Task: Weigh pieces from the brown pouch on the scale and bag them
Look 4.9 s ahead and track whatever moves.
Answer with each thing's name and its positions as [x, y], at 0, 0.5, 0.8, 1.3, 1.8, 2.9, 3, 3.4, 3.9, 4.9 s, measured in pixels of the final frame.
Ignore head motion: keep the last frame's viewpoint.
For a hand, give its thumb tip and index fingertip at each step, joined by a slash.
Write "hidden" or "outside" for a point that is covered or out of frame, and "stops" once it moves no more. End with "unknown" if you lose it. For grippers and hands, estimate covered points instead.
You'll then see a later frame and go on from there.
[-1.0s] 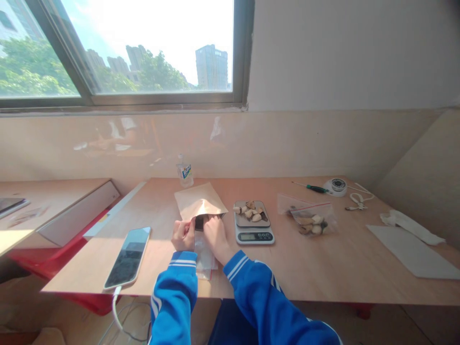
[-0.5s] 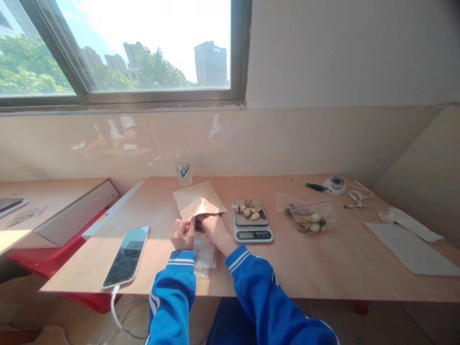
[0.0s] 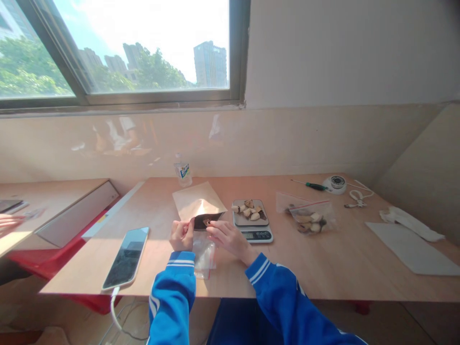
dried brown-rimmed herb piece: hidden hidden hidden [261, 212] [252, 213] hidden hidden [266, 209] [273, 212] [271, 213]
right hand: [211, 237]/[207, 231] [242, 222]/[238, 219] [250, 218]/[243, 216] [267, 216]/[258, 214] [258, 219]/[249, 212] [247, 223]/[243, 220] [256, 218]/[253, 214] [271, 213]/[266, 207] [278, 213]/[272, 211] [213, 233]/[206, 224]

